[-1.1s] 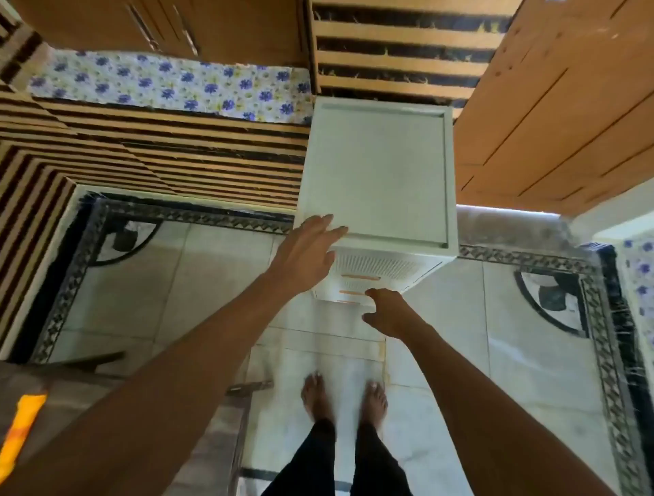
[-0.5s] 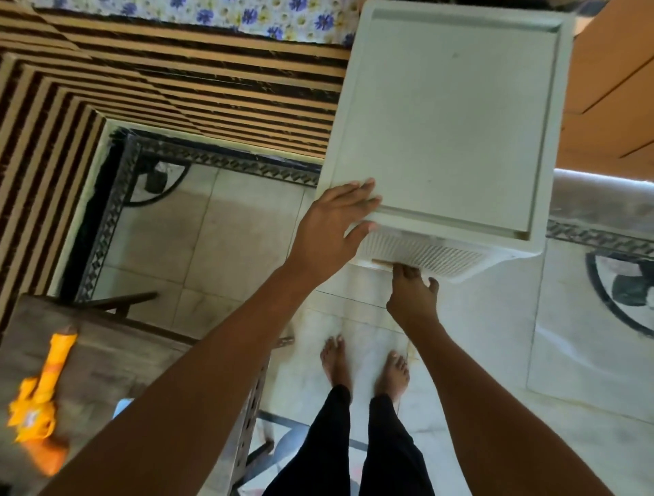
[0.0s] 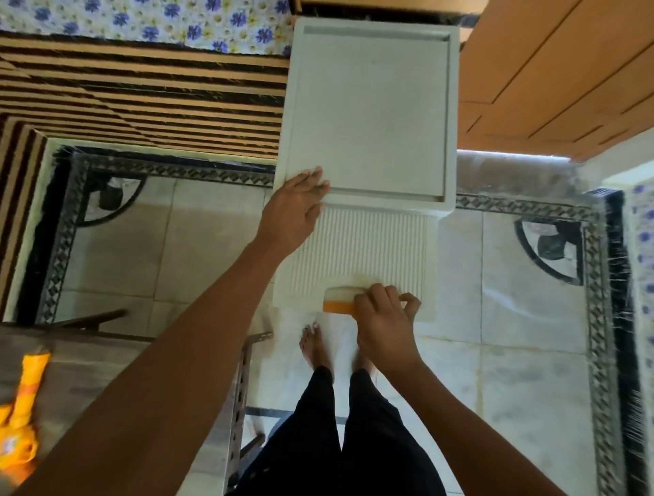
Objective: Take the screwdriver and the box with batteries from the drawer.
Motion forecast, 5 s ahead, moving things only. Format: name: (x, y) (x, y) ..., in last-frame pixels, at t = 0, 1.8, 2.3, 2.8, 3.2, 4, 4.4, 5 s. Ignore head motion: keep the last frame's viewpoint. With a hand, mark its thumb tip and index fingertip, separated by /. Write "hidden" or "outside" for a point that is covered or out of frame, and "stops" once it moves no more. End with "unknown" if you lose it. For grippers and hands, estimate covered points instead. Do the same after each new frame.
white ribbed drawer door with orange handle: (356, 262) (359, 217) (359, 217) (359, 217) (359, 217) (355, 216) (356, 264) (360, 224)
yellow screwdriver: hidden hidden (336, 260) (351, 265) (339, 150) stops
cream plastic box with batteries: hidden hidden (380, 254) (405, 266) (405, 161) (400, 138) stops

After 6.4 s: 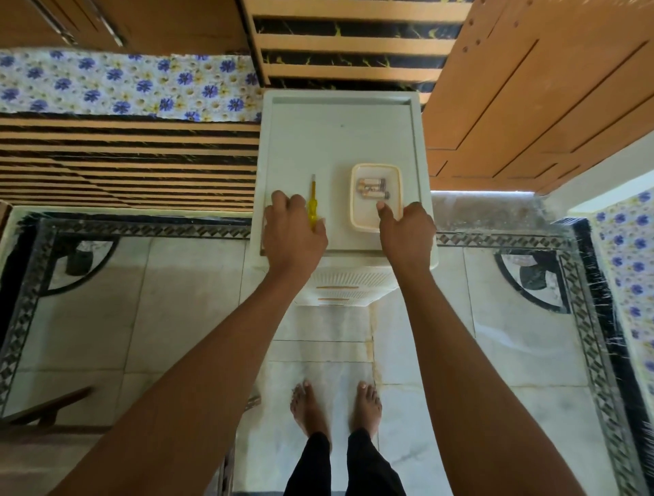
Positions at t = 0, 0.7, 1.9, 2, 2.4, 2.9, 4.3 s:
yellow screwdriver: (313, 204) (283, 288) outside outside outside hidden outside
cream plastic box with batteries: (376, 197) (352, 283) outside outside outside outside outside
left hand: (321, 219)/(301, 208) (289, 297)/(292, 300) outside outside outside unknown
right hand: (380, 200)/(399, 211) (367, 295)/(386, 309) outside outside unknown

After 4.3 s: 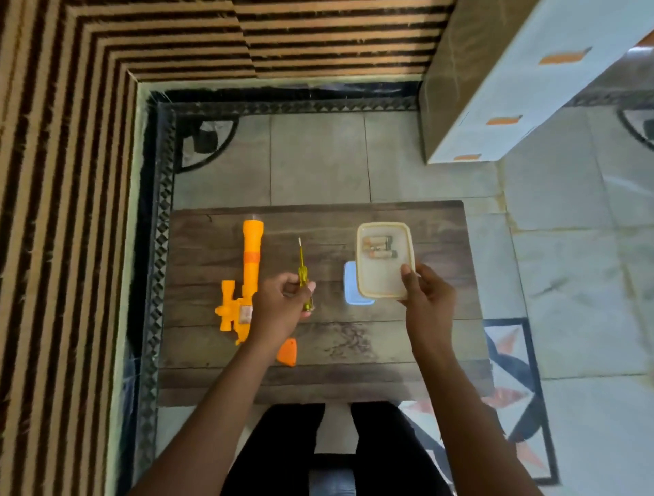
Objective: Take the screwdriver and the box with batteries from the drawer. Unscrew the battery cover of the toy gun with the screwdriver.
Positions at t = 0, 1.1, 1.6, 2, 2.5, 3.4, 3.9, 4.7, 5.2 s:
yellow screwdriver: (304, 275) (321, 297) (332, 310) (336, 327) (321, 320) (319, 325) (315, 331) (305, 333) (300, 341)
cream plastic box with batteries: (385, 260) (405, 291) (416, 295) stops
orange toy gun: (246, 305) (246, 305) (246, 305) (246, 305) (246, 305) (262, 286) (263, 277) stops
left hand: (312, 285)/(307, 286) (327, 301)/(323, 303) (337, 315)/(325, 329) (340, 340)/(335, 331) (277, 330)/(276, 327) (284, 319)/(272, 318) (284, 314)/(270, 300) (285, 312)/(282, 311) (287, 313)/(283, 312)
right hand: (408, 266)/(397, 262) (423, 302)/(412, 298) (428, 307)/(429, 305) (382, 339)/(377, 323) (330, 321)/(320, 313) (316, 323)/(306, 325) (311, 324)/(301, 336) (295, 337)/(297, 328) (296, 339)/(298, 328)

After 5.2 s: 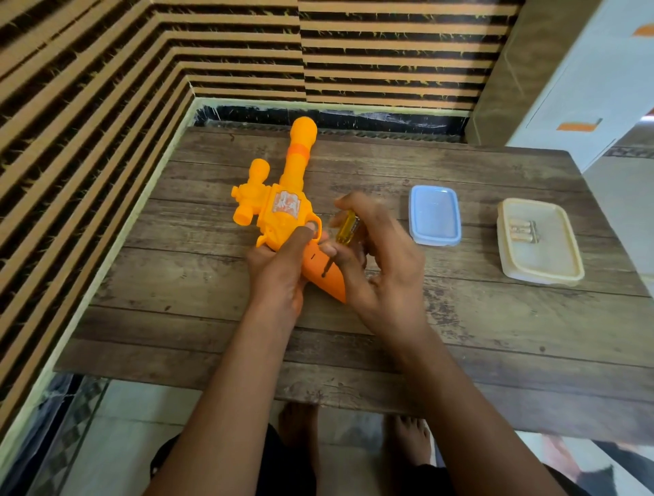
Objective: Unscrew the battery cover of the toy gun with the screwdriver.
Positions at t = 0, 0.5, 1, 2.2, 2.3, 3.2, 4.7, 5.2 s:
yellow screwdriver: (341, 238) (337, 248) (327, 247) (321, 236) (319, 239) (325, 245) (333, 241) (334, 239)
right hand: (335, 237)/(344, 205) (344, 243)/(334, 231) (335, 241)/(319, 228) (318, 242)/(328, 191) (320, 242)/(327, 189) (327, 233)/(318, 218) (342, 226)/(331, 206) (337, 221)/(336, 202)

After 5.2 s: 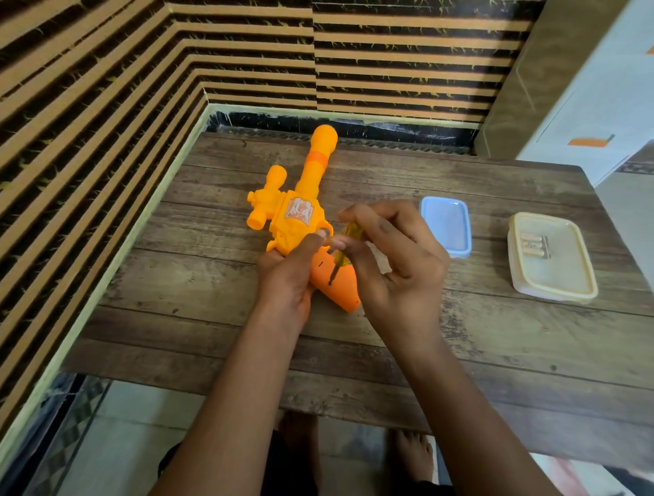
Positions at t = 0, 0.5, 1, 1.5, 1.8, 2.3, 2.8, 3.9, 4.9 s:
right hand: (349, 231)/(348, 211) (364, 236)/(349, 208) (346, 234)/(346, 212) (365, 233)/(364, 189) (356, 235)/(354, 202) (360, 236)/(350, 200) (350, 231)/(342, 208) (365, 232)/(361, 196) (371, 230)/(369, 202)

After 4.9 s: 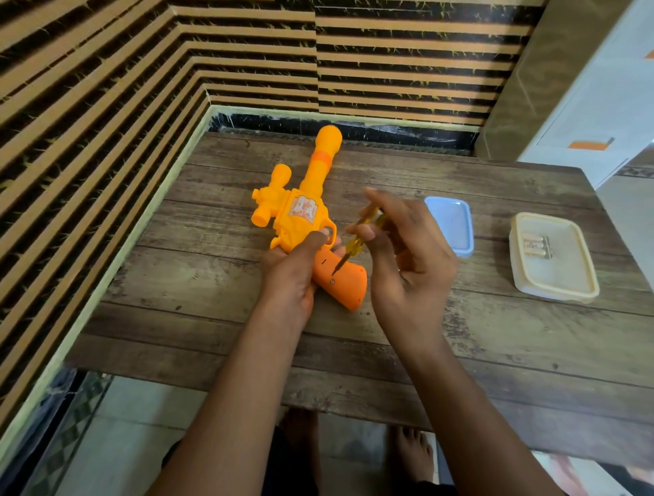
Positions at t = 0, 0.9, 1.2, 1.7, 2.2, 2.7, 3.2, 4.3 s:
yellow screwdriver: (357, 242) (357, 217) (355, 225) (355, 225) hidden hidden hidden hidden
orange toy gun: (305, 209) (299, 211) (297, 208) (342, 190) (374, 194) (369, 192) (372, 194) (375, 198)
left hand: (332, 238)/(325, 229) (326, 237)/(313, 226) (313, 236)/(314, 223) (357, 232)/(343, 202) (373, 234)/(350, 201) (362, 233)/(348, 204) (368, 235)/(353, 205) (373, 237)/(356, 208)
right hand: (375, 227)/(374, 199) (373, 256)/(352, 236) (368, 248)/(356, 235) (353, 277)/(337, 271) (353, 286)/(332, 259) (346, 281)/(337, 263) (347, 285)/(340, 269) (350, 292)/(345, 272)

